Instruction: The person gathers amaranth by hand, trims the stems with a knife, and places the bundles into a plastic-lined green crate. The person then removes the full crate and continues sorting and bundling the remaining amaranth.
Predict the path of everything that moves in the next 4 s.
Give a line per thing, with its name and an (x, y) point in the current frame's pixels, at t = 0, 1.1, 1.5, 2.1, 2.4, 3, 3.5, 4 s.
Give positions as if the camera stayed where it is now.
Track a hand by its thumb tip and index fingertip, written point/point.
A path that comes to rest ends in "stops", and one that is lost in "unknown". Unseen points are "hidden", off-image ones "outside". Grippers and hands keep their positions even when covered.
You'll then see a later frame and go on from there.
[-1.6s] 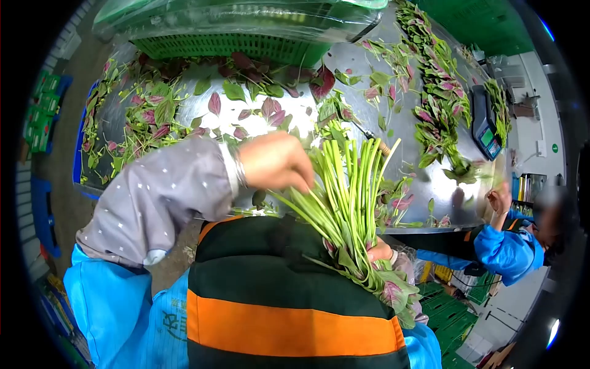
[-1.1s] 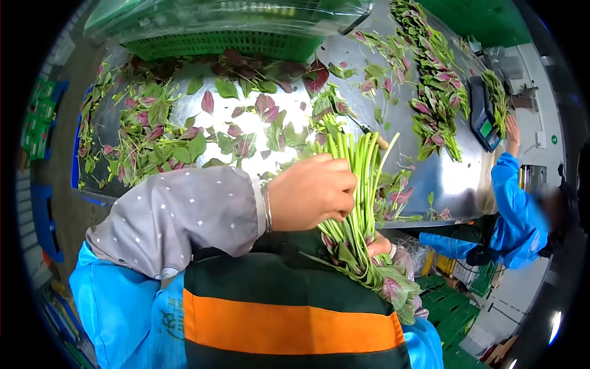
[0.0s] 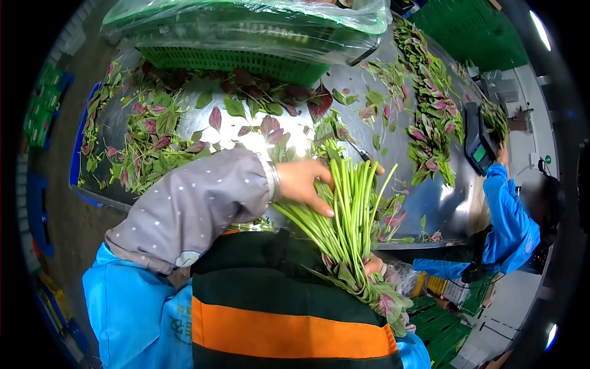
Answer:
bunch of amaranth: (348, 238) (347, 244) (345, 254) (338, 249) (329, 261) (322, 262) (322, 271) (318, 260)
left hand: (328, 210)/(330, 189) (348, 193)/(346, 180) (340, 219)/(349, 193) (312, 116)/(321, 115) (379, 229)/(409, 187) (308, 155)/(313, 151) (285, 244)/(295, 235) (274, 88)/(293, 79)
right hand: (362, 273)/(333, 250) (354, 274)/(325, 248) (354, 274)/(325, 250) (345, 273)/(324, 249) (330, 280)/(318, 265) (330, 289)/(311, 264) (326, 295)/(304, 263) (327, 290)/(314, 272)

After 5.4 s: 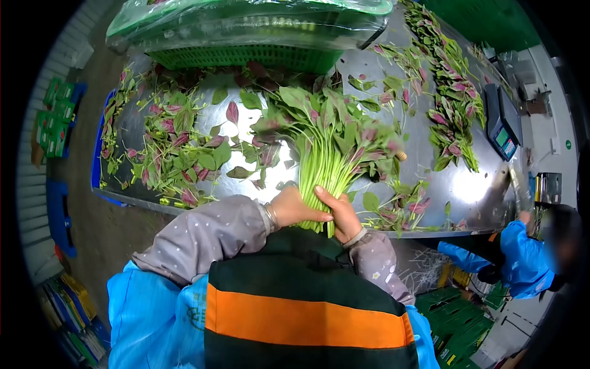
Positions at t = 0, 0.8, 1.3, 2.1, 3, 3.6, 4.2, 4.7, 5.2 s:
bunch of amaranth: (324, 155) (440, 121) (315, 140) (332, 150) (329, 154) stops
left hand: (326, 218)/(326, 197) (229, 126)/(228, 132) (325, 177)/(326, 186) (328, 181)/(318, 178) (328, 219)/(331, 198) (286, 204)/(278, 202) (219, 141)/(211, 138) (294, 167)/(293, 177) (288, 196)/(285, 200)
right hand: (324, 191)/(315, 185) (437, 177)/(429, 176) (328, 184)/(323, 184) (330, 198)/(327, 187) (321, 195)/(317, 186) (310, 206)/(306, 189) (312, 205)/(307, 188) (313, 205)/(305, 187) (311, 207)/(305, 195)

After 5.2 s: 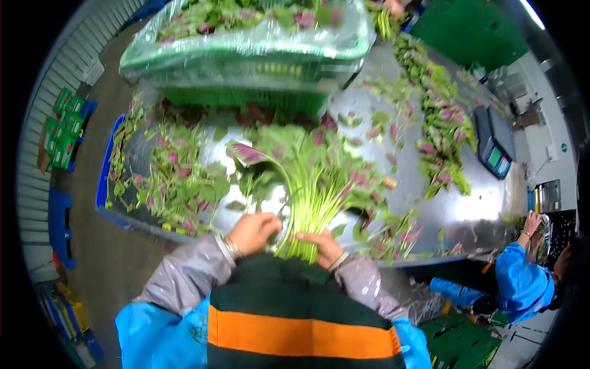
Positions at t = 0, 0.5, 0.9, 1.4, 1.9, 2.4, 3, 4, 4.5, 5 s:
bunch of amaranth: (312, 187) (317, 184) (319, 186) (329, 183) (331, 181) (320, 190) (309, 190) (316, 191) (315, 191) (313, 182)
left hand: (277, 226)/(275, 231) (286, 226)/(281, 226) (234, 174)/(238, 190) (254, 218)/(238, 238) (229, 200)/(228, 207) (315, 218)/(320, 210) (300, 224)/(303, 216) (288, 209)/(289, 202) (285, 214)/(282, 208) (294, 213)/(294, 204)
right hand: (299, 236)/(294, 226) (294, 236)/(290, 224) (300, 237)/(297, 226) (317, 227)/(314, 219) (317, 227)/(315, 214) (299, 234)/(298, 218) (308, 232)/(306, 221) (316, 226)/(315, 222) (321, 225)/(318, 221) (327, 210)/(328, 208)

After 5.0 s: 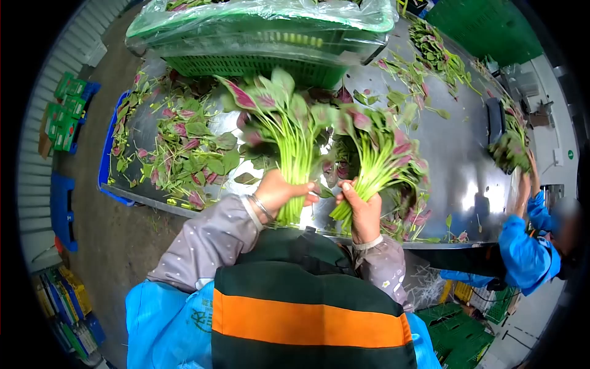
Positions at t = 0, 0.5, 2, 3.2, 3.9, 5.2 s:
bunch of amaranth: (332, 155) (325, 155) (344, 147) (483, 136) (460, 164) hidden
left hand: (311, 187)/(310, 178) (313, 199)/(314, 192) (325, 180)/(328, 179) (347, 220)/(354, 199) (339, 214)/(340, 204) (229, 23)/(254, 2)
right hand: (345, 185)/(346, 183) (324, 182)/(331, 180) (356, 180)/(357, 180) (468, 188)/(471, 172) (448, 193)/(453, 191) outside

